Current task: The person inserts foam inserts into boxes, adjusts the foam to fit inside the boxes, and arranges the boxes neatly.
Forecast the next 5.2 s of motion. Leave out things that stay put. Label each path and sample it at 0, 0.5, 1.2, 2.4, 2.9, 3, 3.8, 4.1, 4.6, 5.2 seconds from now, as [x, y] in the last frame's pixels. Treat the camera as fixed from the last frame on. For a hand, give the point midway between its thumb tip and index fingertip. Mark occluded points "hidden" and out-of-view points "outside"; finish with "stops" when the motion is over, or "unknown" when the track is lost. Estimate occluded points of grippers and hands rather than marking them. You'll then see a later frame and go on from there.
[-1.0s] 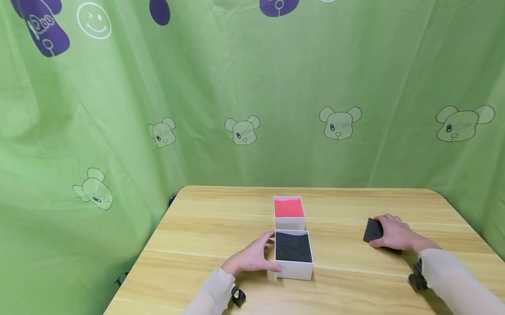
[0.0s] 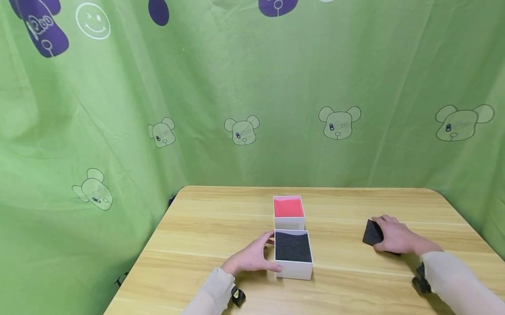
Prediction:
black foam insert: [380, 237] [374, 235] [350, 231] [308, 238] [297, 244] [296, 244] [292, 246] stops
right hand: [382, 231] [377, 231] [356, 227] [314, 234] [304, 240] [303, 241] [296, 243] stops

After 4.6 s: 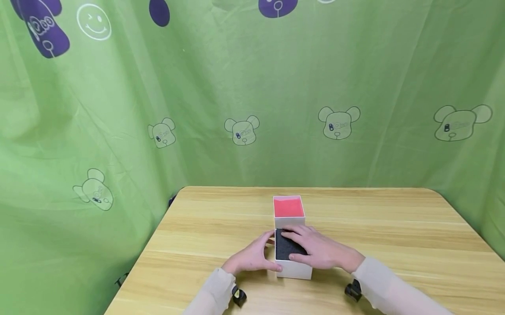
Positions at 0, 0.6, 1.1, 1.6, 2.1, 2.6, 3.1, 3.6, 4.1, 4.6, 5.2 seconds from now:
right hand: [296, 242] [295, 244] [295, 244] [300, 245] [305, 245] [312, 245] [315, 246] [319, 250] [318, 253] [312, 252] [300, 251]

